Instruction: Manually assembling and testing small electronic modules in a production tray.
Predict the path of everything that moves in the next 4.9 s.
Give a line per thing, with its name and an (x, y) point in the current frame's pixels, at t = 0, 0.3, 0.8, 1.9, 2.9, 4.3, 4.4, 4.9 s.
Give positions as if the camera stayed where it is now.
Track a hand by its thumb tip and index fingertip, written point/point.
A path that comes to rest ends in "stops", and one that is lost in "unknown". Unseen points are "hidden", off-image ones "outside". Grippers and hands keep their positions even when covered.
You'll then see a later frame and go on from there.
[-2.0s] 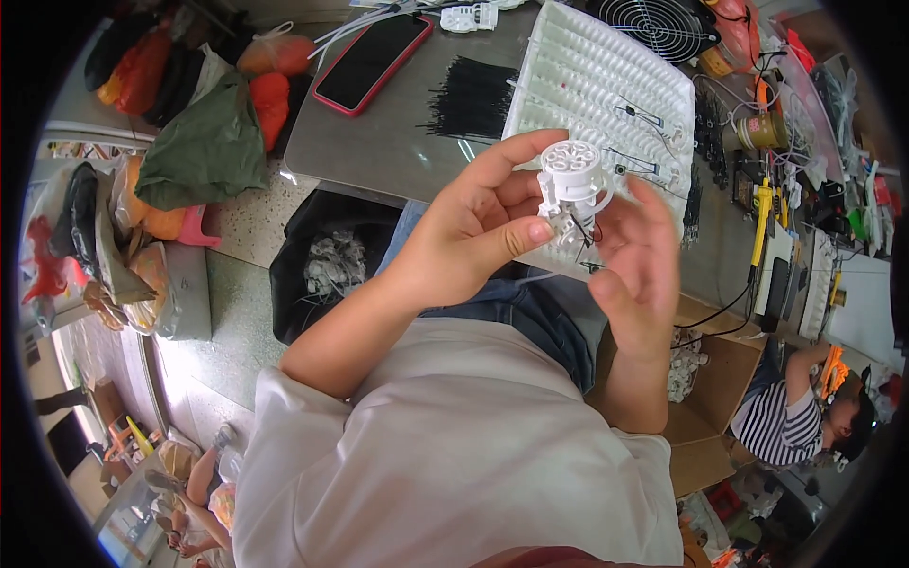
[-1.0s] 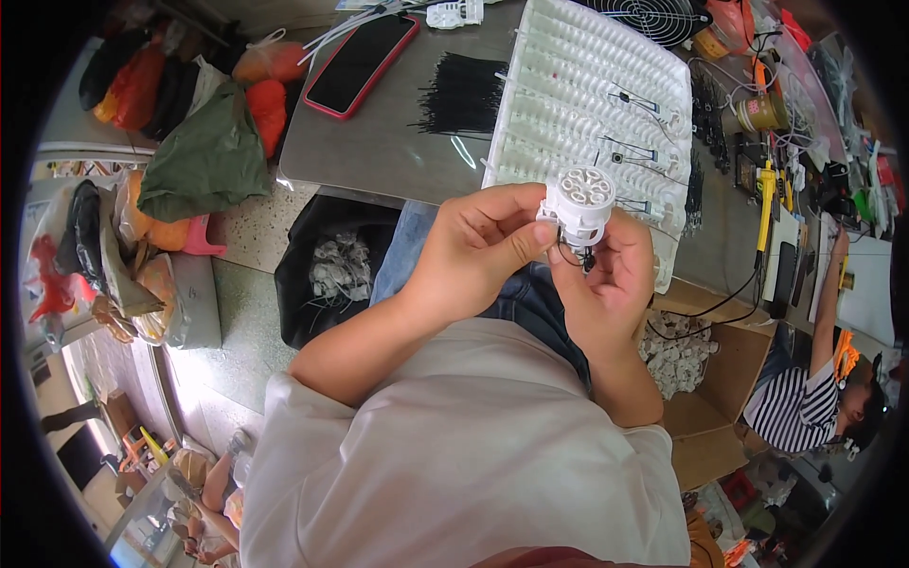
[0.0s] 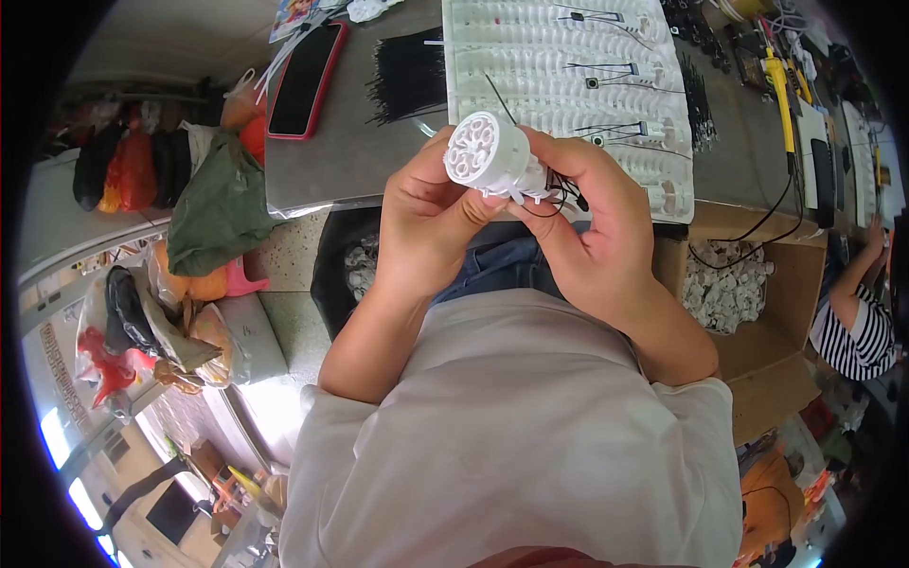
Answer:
white plastic module with wires and tube: (493, 156) (496, 155) (309, 267) hidden hidden hidden hidden hidden
white plastic module with wires and tube: (635, 23) (635, 23) (645, 28) (551, 143) (548, 158) hidden hidden hidden
white plastic module with wires and tube: (646, 72) (646, 72) (646, 72) (646, 72) (646, 72) (663, 70) (663, 80) (575, 159)
left hand: (502, 196)/(508, 152) (501, 197)/(497, 142) (307, 286)/(303, 271) (562, 157)/(575, 96) (561, 231)/(523, 114) (415, 250)/(409, 219) (478, 172)/(457, 121) (574, 198)/(597, 117)
right hand: (518, 204)/(520, 140) (519, 204)/(518, 141) (662, 44)/(653, 0) (600, 260)/(597, 262) (593, 188)/(573, 164) (680, 98)/(663, 60) (684, 113)/(663, 72) (624, 223)/(618, 231)

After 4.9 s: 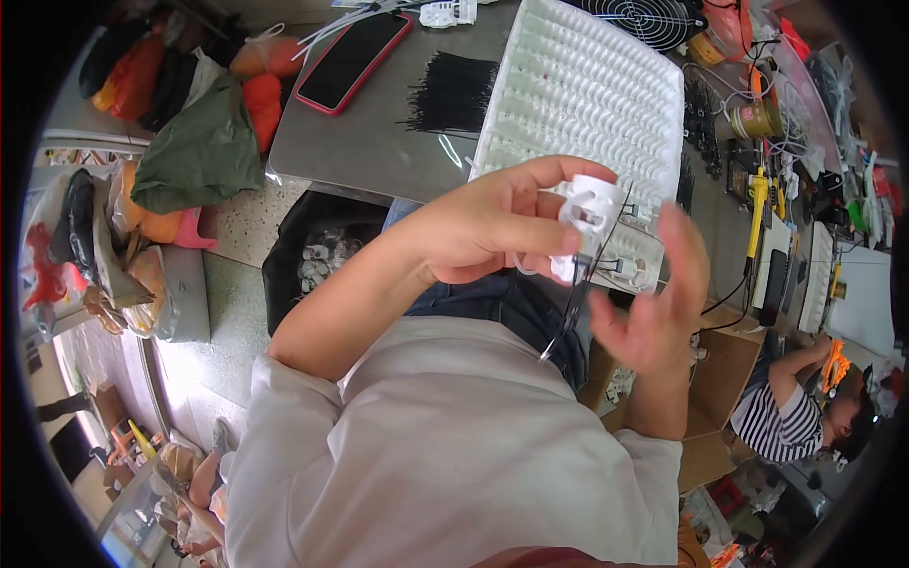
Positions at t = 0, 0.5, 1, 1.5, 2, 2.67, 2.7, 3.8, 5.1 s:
white plastic module with wires and tube: (587, 220) (549, 182) (531, 182) (575, 206) (549, 218) hidden hidden hidden hidden
white plastic module with wires and tube: (643, 216) (643, 216) (643, 216) (643, 216) (643, 216) (643, 216) (643, 216) (563, 199) (570, 211)
left hand: (582, 251)/(608, 191) (555, 220)/(563, 146) (544, 205)/(540, 135) (549, 260)/(555, 161) (517, 279)/(508, 166) (314, 266)/(305, 247) (322, 269)/(314, 256) (576, 223)/(595, 167) (552, 262)/(579, 171)
right hand: (607, 281)/(619, 284) (572, 305)/(564, 298) (582, 283)/(574, 287) (587, 249)/(596, 224) (570, 294)/(560, 249) (538, 488)/(513, 477) (558, 454)/(538, 434) (602, 305)/(616, 299) (592, 252)/(603, 232)

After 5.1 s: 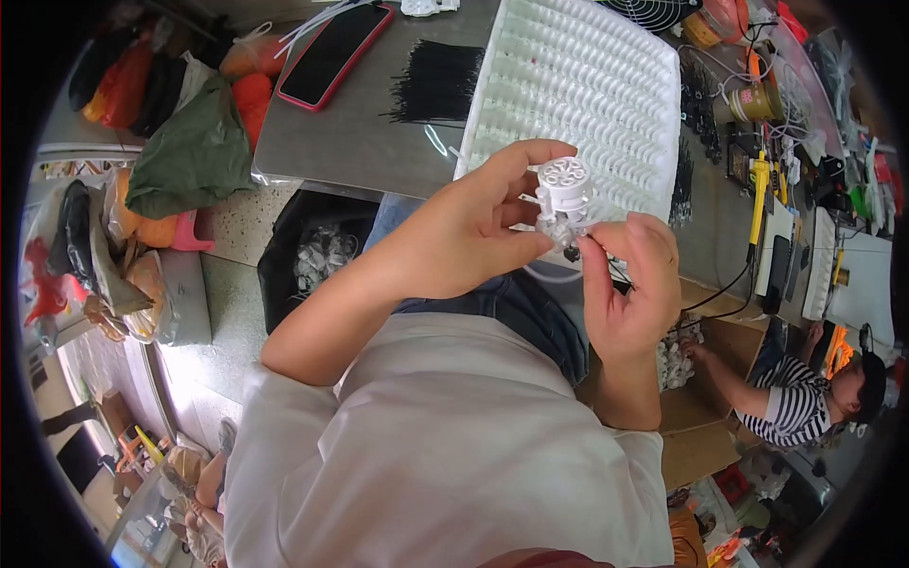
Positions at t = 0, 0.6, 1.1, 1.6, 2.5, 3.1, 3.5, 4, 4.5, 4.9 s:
white plastic module with wires and tube: (564, 199) (561, 203) (275, 247) hidden hidden hidden hidden hidden hidden hidden
white plastic module with wires and tube: hidden hidden (628, 260) (619, 281) (572, 186) (596, 208) (586, 187) (245, 204) hidden hidden
left hand: (543, 253)/(570, 157) (548, 263)/(555, 161) (276, 276)/(256, 226) (555, 242)/(565, 200) (582, 200)/(586, 153) (579, 241)/(590, 164) (565, 228)/(563, 146) (203, 201)/(269, 157) (304, 254)/(289, 235) (336, 263)/(338, 252)
right hand: (586, 241)/(596, 221) (584, 263)/(579, 230) (642, 280)/(647, 240) (631, 307)/(650, 262) (585, 290)/(582, 297) (618, 245)/(622, 224) (593, 245)/(595, 205) (689, 290)/(704, 253) (686, 349)/(682, 343) (564, 363)/(592, 335)

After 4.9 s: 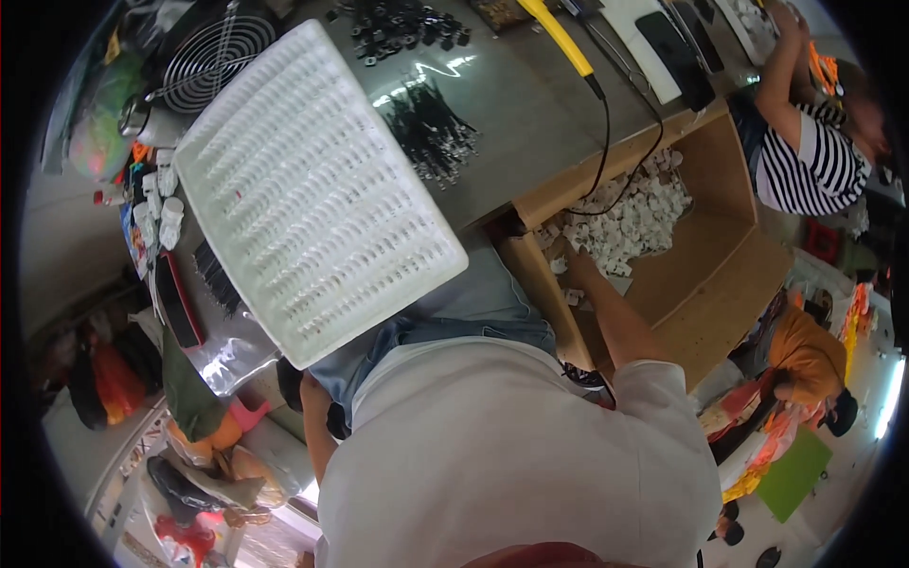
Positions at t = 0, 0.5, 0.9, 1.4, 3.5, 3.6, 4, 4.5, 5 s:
bunch of white plastic modules with tubes: hidden hidden hidden hidden (591, 259) (595, 262) (636, 260) (603, 256) (647, 278)
right hand: (559, 288)/(567, 244) (558, 288)/(560, 243) (557, 264)/(563, 239) (569, 254)/(575, 236) (608, 241)/(608, 231) (619, 245)/(616, 240) (664, 248)/(658, 241) (620, 256)/(630, 229) (677, 260)/(667, 243)

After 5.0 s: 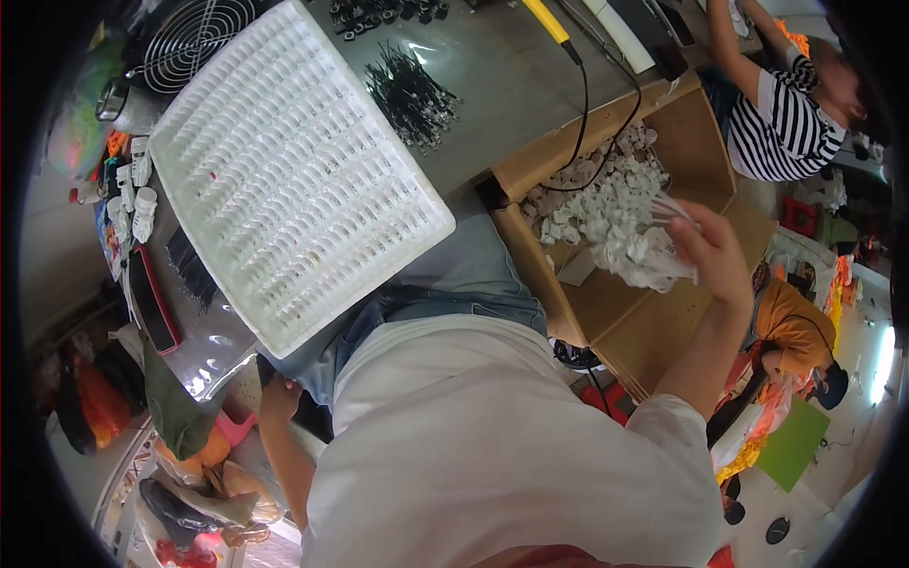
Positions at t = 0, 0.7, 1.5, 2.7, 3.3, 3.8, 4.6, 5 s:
bunch of white plastic modules with tubes: (639, 250) (277, 169) (300, 229) stops
white plastic module with tube: hidden hidden (238, 159) (197, 118) (186, 133) stops
white plastic module with tube: hidden hidden (260, 161) (260, 161) (263, 161) (179, 191) (208, 161) (210, 171)
left hand: (296, 379)/(288, 372) (214, 249)/(200, 221) (235, 181)/(213, 172) (118, 176)/(120, 170) (140, 254)/(135, 248) (189, 241)/(152, 207) (133, 259)/(121, 220) (143, 264)/(138, 246)
right hand: (671, 226)/(659, 212) (286, 236)/(240, 221) (344, 140)/(317, 78) (215, 124)/(193, 105) (286, 136)/(238, 130) (195, 184)/(174, 168) (217, 166)/(200, 153) (233, 172)/(209, 160)

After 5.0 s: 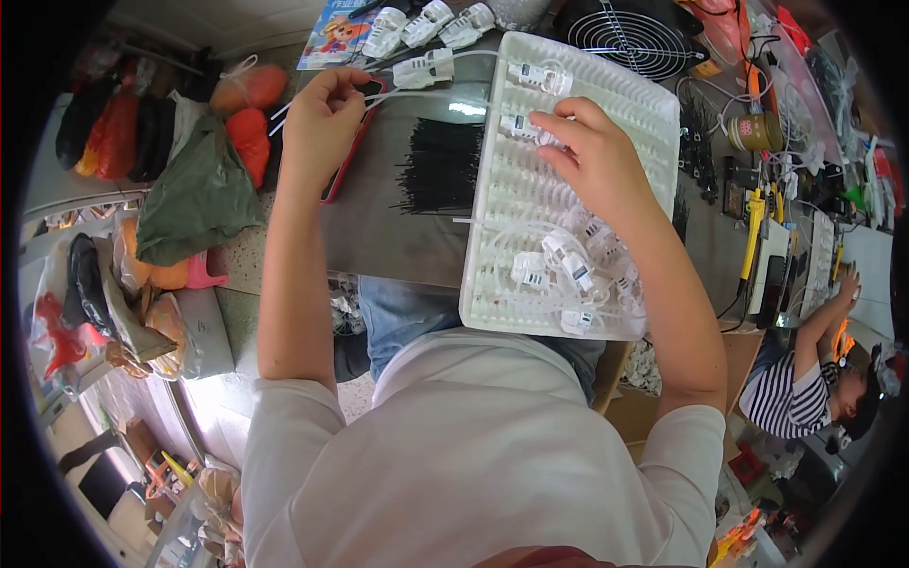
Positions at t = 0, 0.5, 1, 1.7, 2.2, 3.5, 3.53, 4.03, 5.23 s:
white plastic module with tube: hidden (597, 222) (608, 233) (607, 188) (533, 168) hidden hidden (532, 252) (532, 252)
white plastic module with tube: hidden hidden hidden hidden hidden (582, 238) (584, 239) (577, 396) (527, 276)
left hand: (354, 100)/(364, 79) (364, 116)/(366, 96) (552, 272)/(558, 241) (602, 248)/(592, 160) (463, 162)/(452, 101) (562, 312)/(568, 220) (564, 304)/(565, 217) (532, 409)/(543, 353) (509, 295)/(511, 243)
right hand: (545, 153)/(539, 122) (613, 217)/(593, 176) (609, 250)/(594, 214) (651, 209)/(640, 150) (550, 200)/(550, 153) (558, 276)/(568, 189) (553, 274)/(570, 189) (597, 418)/(619, 397) (557, 305)/(555, 278)

